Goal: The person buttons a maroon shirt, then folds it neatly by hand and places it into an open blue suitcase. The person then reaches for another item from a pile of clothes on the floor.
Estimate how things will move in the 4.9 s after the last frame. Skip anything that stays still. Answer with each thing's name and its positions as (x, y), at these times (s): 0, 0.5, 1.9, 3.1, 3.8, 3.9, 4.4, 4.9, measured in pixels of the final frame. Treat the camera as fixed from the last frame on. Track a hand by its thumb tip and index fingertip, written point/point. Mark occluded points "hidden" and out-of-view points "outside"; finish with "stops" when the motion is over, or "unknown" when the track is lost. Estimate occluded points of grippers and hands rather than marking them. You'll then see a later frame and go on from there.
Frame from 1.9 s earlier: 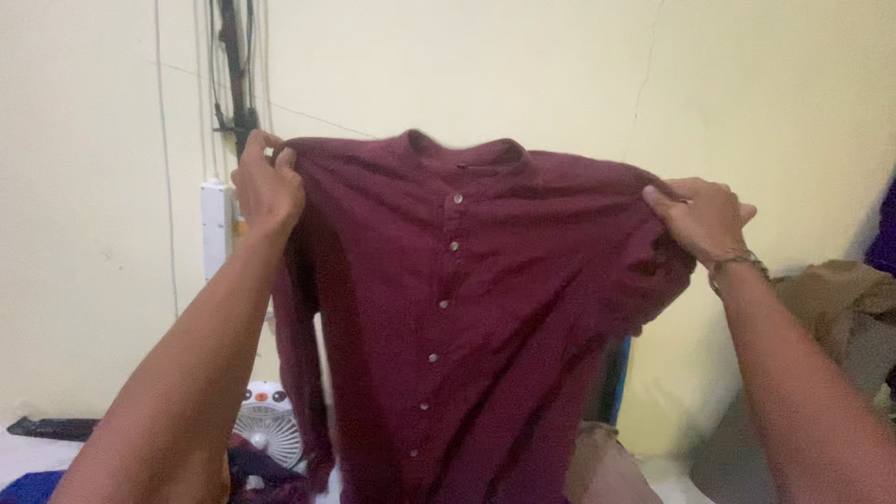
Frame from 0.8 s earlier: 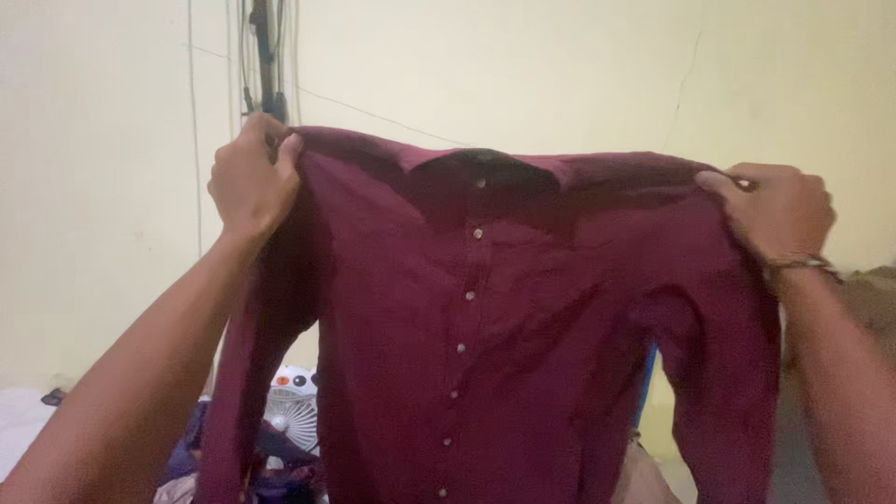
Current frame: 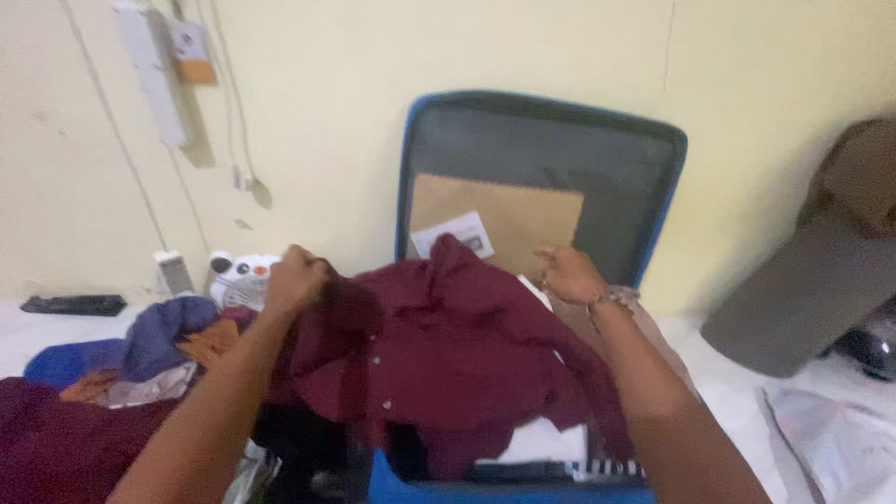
maroon button-up shirt: (441, 343) (450, 348) (425, 362) (447, 370) stops
left hand: (318, 265)/(310, 264) (470, 316)/(460, 303) (475, 283)/(455, 282) (476, 296)/(463, 285) (492, 302)/(474, 305) (492, 295)/(478, 305) (484, 292)/(485, 306) (492, 302)/(480, 301)
right hand: (549, 278)/(539, 252) (609, 377)/(612, 377) (536, 297)/(543, 288) (554, 288)/(555, 281) (541, 299)/(535, 284) (533, 300)/(534, 286) (502, 308)/(507, 294) (511, 302)/(520, 294)

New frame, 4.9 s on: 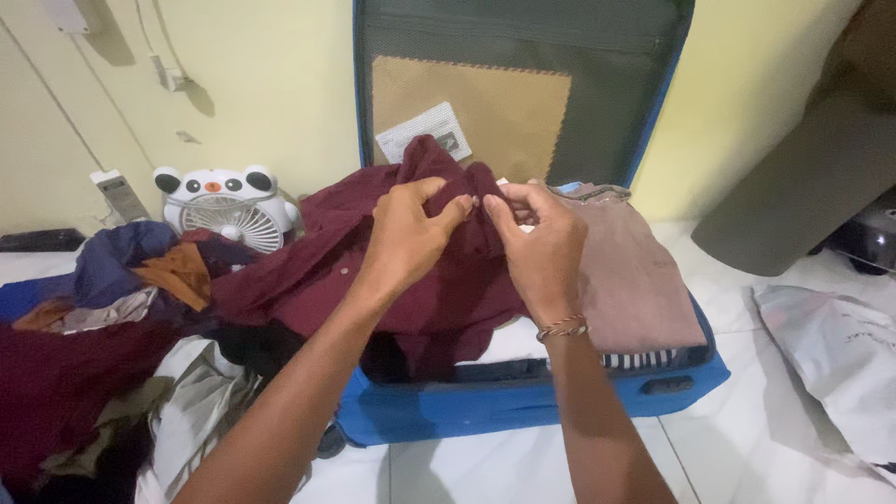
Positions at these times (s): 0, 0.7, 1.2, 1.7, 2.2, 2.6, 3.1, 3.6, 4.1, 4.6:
maroon button-up shirt: (420, 280) (416, 280) (415, 280) (403, 276) (384, 265) (380, 264) (390, 267) (404, 264) (433, 268) (442, 248)
left hand: (467, 201)/(454, 203) (480, 210)/(479, 165) (475, 205)/(471, 200) (471, 206)/(470, 198) (471, 207)/(473, 202) (461, 210)/(455, 213) (396, 216)/(390, 203) (299, 270)/(293, 263) (360, 180)/(370, 190) (371, 258)/(356, 243)
right hand: (488, 200)/(499, 191) (478, 223)/(488, 210) (482, 214)/(498, 204) (482, 218)/(492, 221) (485, 215)/(494, 218) (477, 219)/(480, 210) (451, 205)/(445, 195) (405, 248)/(399, 236) (358, 236)/(378, 232) (552, 165)/(523, 179)

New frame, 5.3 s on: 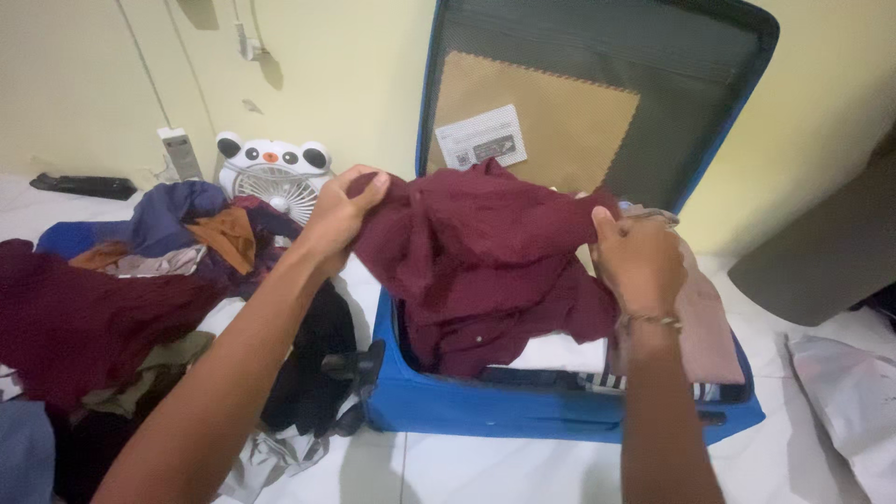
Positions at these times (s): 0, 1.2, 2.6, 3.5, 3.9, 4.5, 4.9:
left hand: (384, 179)/(392, 182) (458, 215)/(446, 195) (441, 250)/(455, 237) (455, 264)/(455, 240) (465, 246)/(472, 256) (462, 252)/(465, 270) (430, 239)/(426, 244)
right hand: (600, 209)/(602, 245) (514, 243)/(507, 242) (483, 248)/(487, 262) (477, 253)/(492, 254) (484, 250)/(494, 239) (480, 273)/(484, 262) (475, 275)/(471, 241)

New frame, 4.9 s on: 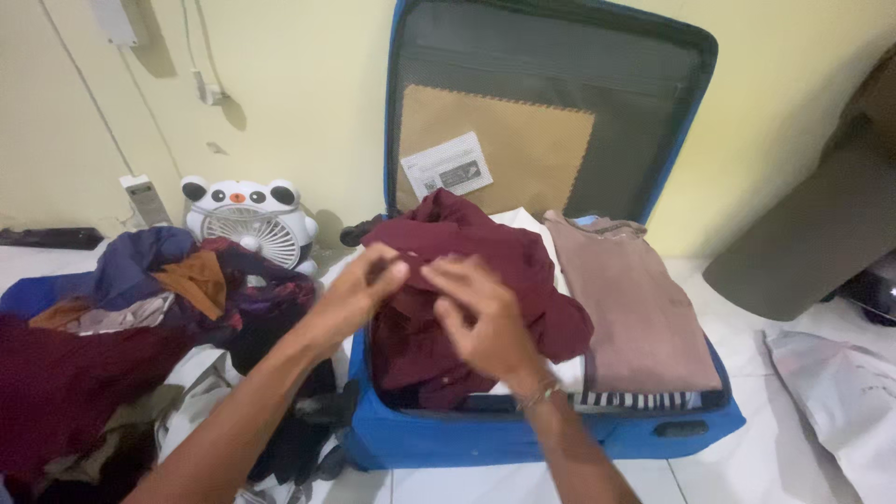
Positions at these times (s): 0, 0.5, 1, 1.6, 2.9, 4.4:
maroon button-up shirt: (462, 291) (438, 306) (456, 284) (489, 264) (452, 274) (499, 71)
left hand: (403, 267)/(400, 272) (365, 235)/(355, 270) (343, 188)/(359, 191) (356, 182)/(346, 187) (315, 191)/(315, 195) outside
right hand: (447, 301)/(440, 268) (495, 253)/(480, 282) (548, 250)/(537, 249) (656, 191)/(666, 211) (567, 111)/(565, 124) outside

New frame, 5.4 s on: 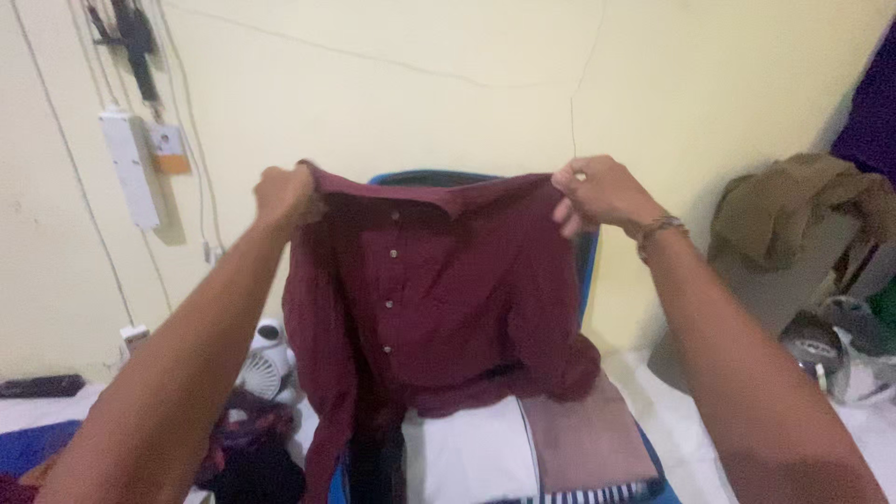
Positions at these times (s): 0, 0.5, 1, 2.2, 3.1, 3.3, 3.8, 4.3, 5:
maroon button-up shirt: (434, 294) (451, 331) (418, 334) (386, 393) (443, 306) (449, 294) (432, 400) (421, 415) (438, 446)
left hand: (304, 169)/(313, 189) (450, 230)/(446, 219) (373, 221)/(365, 230) (244, 336)/(237, 348) (245, 212)/(251, 211) (230, 186)/(230, 190) (265, 290)/(269, 303) (239, 284)/(250, 298) (251, 379)/(267, 388)
right hand: (560, 175)/(556, 195) (483, 260)/(495, 212) (516, 277)/(513, 273) (538, 357)/(523, 360) (680, 203)/(697, 179) (706, 188)/(725, 163) (640, 300)/(641, 287) (647, 308)/(639, 312) (621, 355)/(620, 337)

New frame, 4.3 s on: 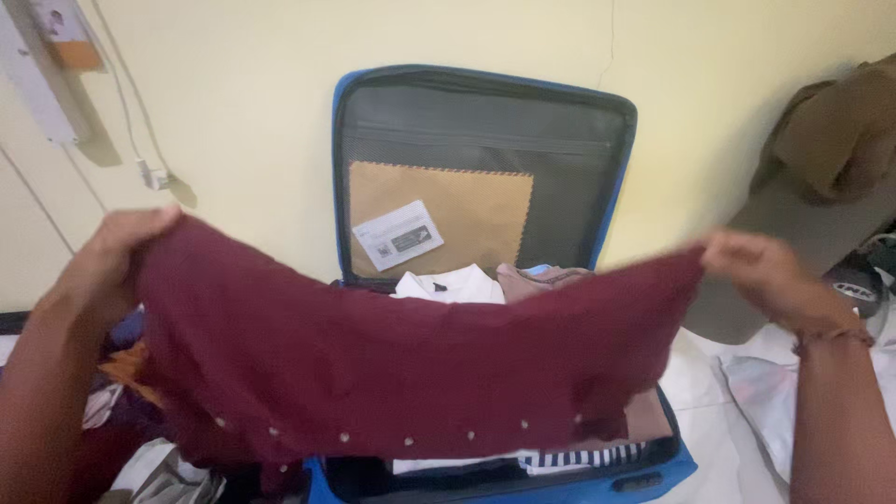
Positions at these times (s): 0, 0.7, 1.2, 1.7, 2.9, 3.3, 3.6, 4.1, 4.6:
maroon button-up shirt: (413, 371) (434, 390) (437, 399) (444, 396) (480, 159) (462, 315) (453, 319) (453, 358) (457, 372)
left hand: (179, 208)/(203, 225) (225, 312)/(248, 320) (239, 393)/(235, 402) (230, 353)/(228, 372) (195, 34)/(225, 28) (240, 328)/(245, 343) (211, 352)/(216, 363) (209, 438)/(216, 447) (210, 465)/(223, 466)
right hand: (699, 253)/(684, 256) (649, 302)/(648, 279) (644, 401)/(632, 394) (669, 383)/(645, 389) (851, 99)/(824, 102) (687, 329)/(686, 345) (719, 317)/(706, 332) (698, 392)/(699, 397) (698, 415)/(702, 424)

